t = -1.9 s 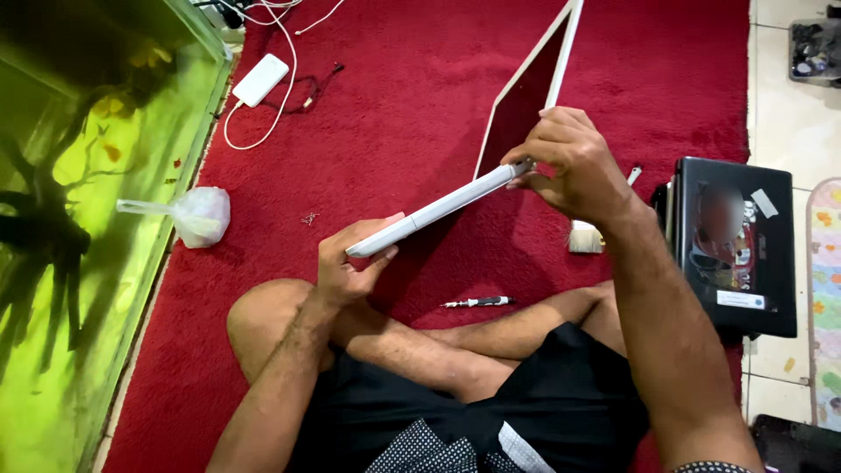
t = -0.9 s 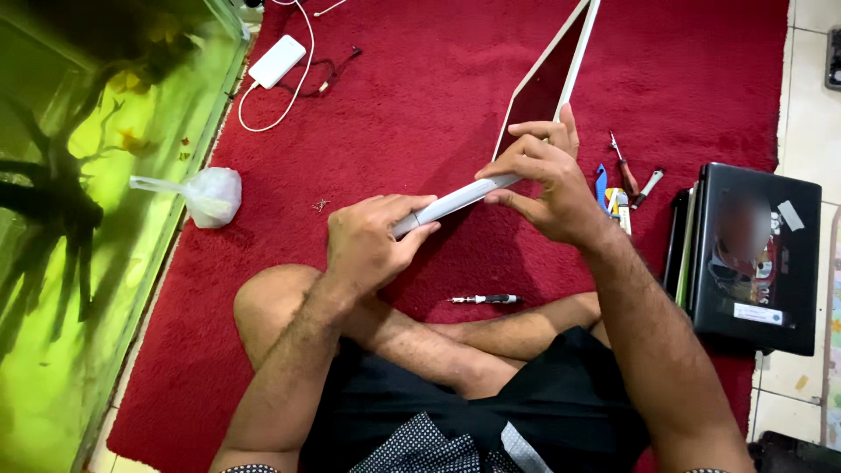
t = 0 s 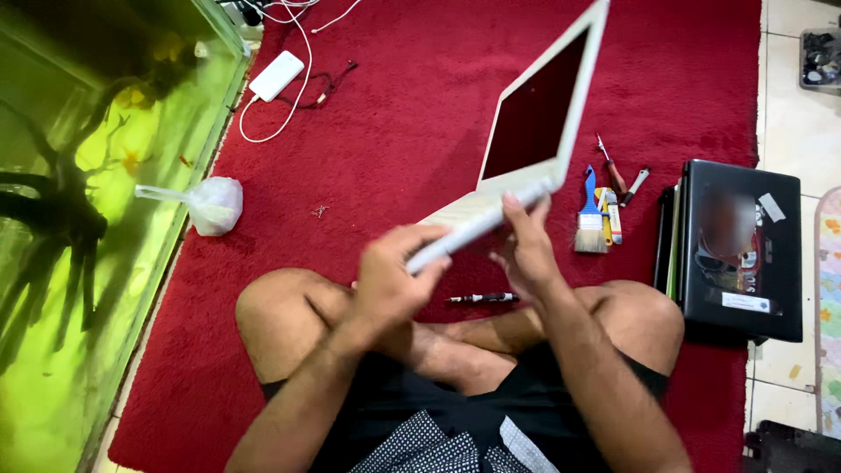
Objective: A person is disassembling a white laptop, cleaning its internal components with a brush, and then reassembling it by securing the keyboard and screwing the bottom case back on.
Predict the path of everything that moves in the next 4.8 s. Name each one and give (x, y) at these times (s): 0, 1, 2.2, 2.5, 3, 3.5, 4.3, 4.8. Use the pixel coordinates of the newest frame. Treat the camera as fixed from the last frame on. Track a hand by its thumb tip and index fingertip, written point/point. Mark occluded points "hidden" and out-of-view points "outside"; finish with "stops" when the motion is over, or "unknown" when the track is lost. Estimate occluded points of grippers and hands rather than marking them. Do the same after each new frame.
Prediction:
white laptop: (506, 177) (474, 169) (473, 180) (472, 175) (473, 175) (471, 215) (470, 231) (479, 174)
left hand: (445, 263)/(450, 233) (380, 174)/(394, 178) (397, 211)/(391, 200) (396, 212)/(392, 198) (397, 214)/(394, 200) (398, 213)/(391, 202) (405, 222)/(394, 211) (334, 165)/(367, 154)
right hand: (505, 185)/(548, 185) (559, 178)/(558, 163) (548, 144)/(569, 109) (541, 84)/(567, 55) (549, 76)/(570, 60) (589, 142)/(591, 157) (526, 241)/(549, 233) (608, 189)/(572, 176)

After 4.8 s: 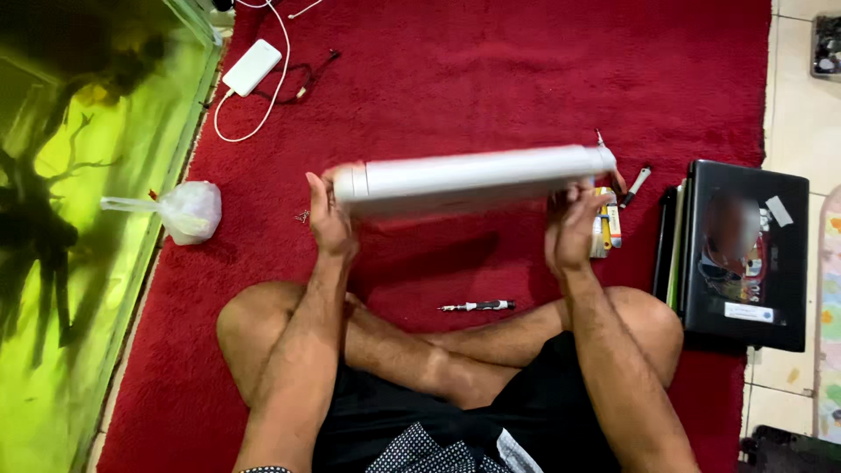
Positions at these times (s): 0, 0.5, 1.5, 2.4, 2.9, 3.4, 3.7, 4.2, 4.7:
white laptop: (470, 181) (473, 222) (454, 212) stops
left hand: (314, 174)/(350, 160) (378, 198)/(358, 183) (316, 207)/(304, 199) (393, 202)/(387, 194) (436, 211)/(435, 200) (344, 211)/(326, 209) (333, 218)/(330, 215) (320, 213)/(317, 203) (443, 220)/(448, 213)
right hand: (609, 197)/(571, 181) (536, 207)/(539, 195) (514, 218)/(533, 208) (515, 220)/(533, 209) (517, 224)/(537, 211) (517, 223)/(538, 210) (516, 224)/(538, 209) (514, 225)/(539, 207) (478, 296)/(479, 282)

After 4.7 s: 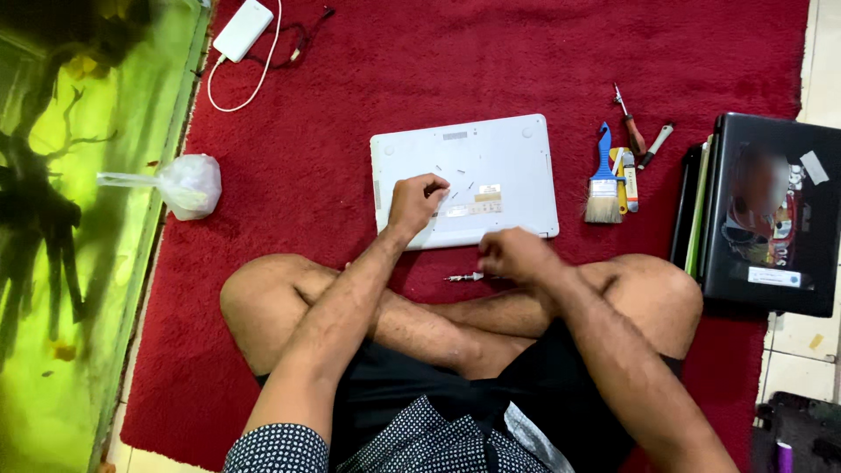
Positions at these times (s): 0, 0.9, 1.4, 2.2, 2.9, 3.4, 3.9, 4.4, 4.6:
black and silver precision screwdriver: (476, 276) (548, 202) (546, 195) (545, 192) (571, 193) (599, 202) (592, 200) (577, 210) (571, 210)
left hand: (444, 190)/(449, 182) (393, 227)/(368, 204) (397, 184)/(399, 169) (430, 178)/(430, 176) (473, 195)/(474, 182) (542, 211)/(541, 205) (541, 215)/(541, 207) (540, 221)/(548, 218) (537, 222)/(548, 221)
right hand: (482, 267)/(483, 253) (540, 221)/(550, 204) (532, 212)/(547, 191) (531, 208)/(549, 187) (577, 211)/(577, 179) (616, 197)/(633, 186) (605, 195)/(618, 187) (580, 206)/(584, 195) (573, 208)/(574, 200)

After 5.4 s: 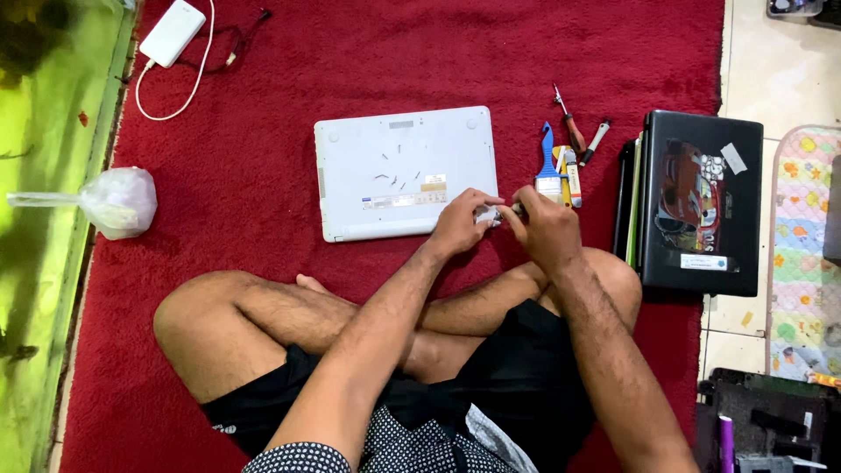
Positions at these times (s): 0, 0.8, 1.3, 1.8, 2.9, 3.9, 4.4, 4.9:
black and silver precision screwdriver: (513, 210) (501, 216) (504, 216) (501, 216) (500, 216) (498, 217) (497, 218) (505, 201)
left hand: (493, 223)/(503, 203) (481, 212)/(486, 185) (406, 190)/(406, 190) (417, 193)/(414, 202) (436, 207)/(433, 205) stops
right hand: (502, 209)/(516, 205) (503, 212)/(501, 195) (506, 216)/(504, 176) (507, 214)/(500, 190) (509, 212)/(496, 177) (501, 212)/(507, 196) (502, 214)/(502, 199) (496, 204)/(508, 184)

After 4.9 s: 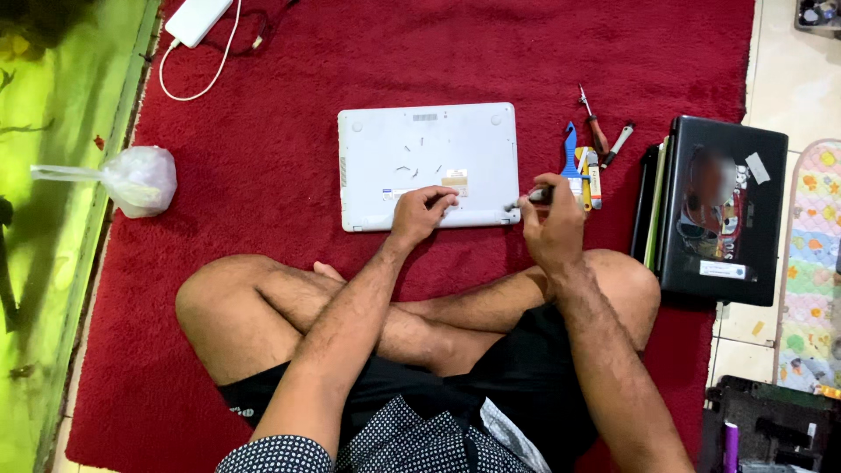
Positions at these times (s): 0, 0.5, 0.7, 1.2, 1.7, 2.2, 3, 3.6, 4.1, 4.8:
black and silver precision screwdriver: (532, 197) (509, 192) (507, 192) (490, 201) (477, 203) hidden hidden (465, 202) stops
left hand: (453, 199)/(458, 193) (460, 207)/(460, 199) (459, 205)/(460, 198) (460, 210)/(462, 205) (452, 210)/(464, 206) (470, 205)/(469, 196) (444, 176)/(439, 168) (417, 149)/(413, 148) (375, 195)/(379, 188) (398, 211)/(403, 207)
right hand: (522, 200)/(537, 181) (507, 191)/(528, 180) (503, 192)/(523, 182) (485, 202)/(495, 201) (476, 206)/(481, 206) (477, 198)/(471, 185) (467, 199)/(464, 183) (469, 204)/(451, 165) (467, 199)/(447, 162) (464, 207)/(455, 161)

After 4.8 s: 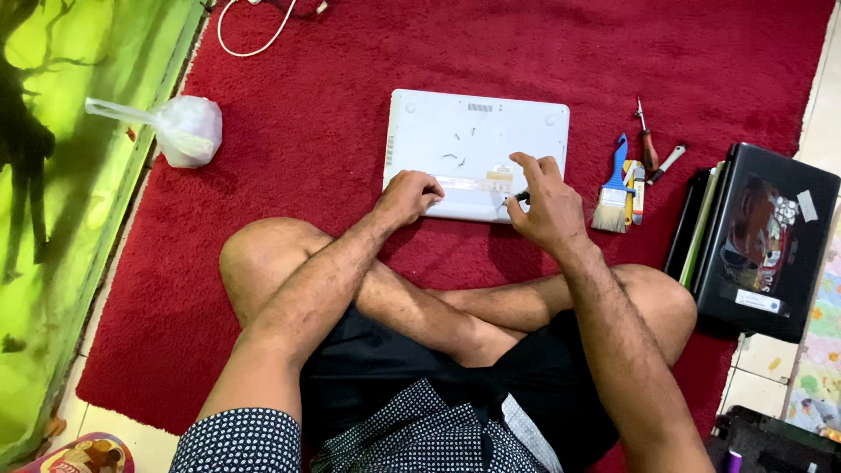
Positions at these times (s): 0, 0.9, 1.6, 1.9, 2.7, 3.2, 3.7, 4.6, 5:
black and silver precision screwdriver: (518, 197) (511, 199) (514, 196) (492, 185) (472, 190) (470, 190) (452, 191) hidden hidden
left hand: (439, 198)/(445, 196) (442, 199)/(439, 196) (443, 199)/(438, 196) (445, 199)/(442, 196) (435, 197)/(442, 197) (434, 197)/(442, 199) (434, 197)/(442, 199) (442, 199)/(433, 194) (430, 183)/(440, 173)
right hand: (516, 203)/(515, 156) (517, 194)/(515, 169) (520, 201)/(515, 168) (494, 187)/(505, 168) (471, 193)/(481, 181) (468, 191)/(477, 180) (456, 194)/(454, 186) (441, 195)/(440, 187) (449, 204)/(439, 196)

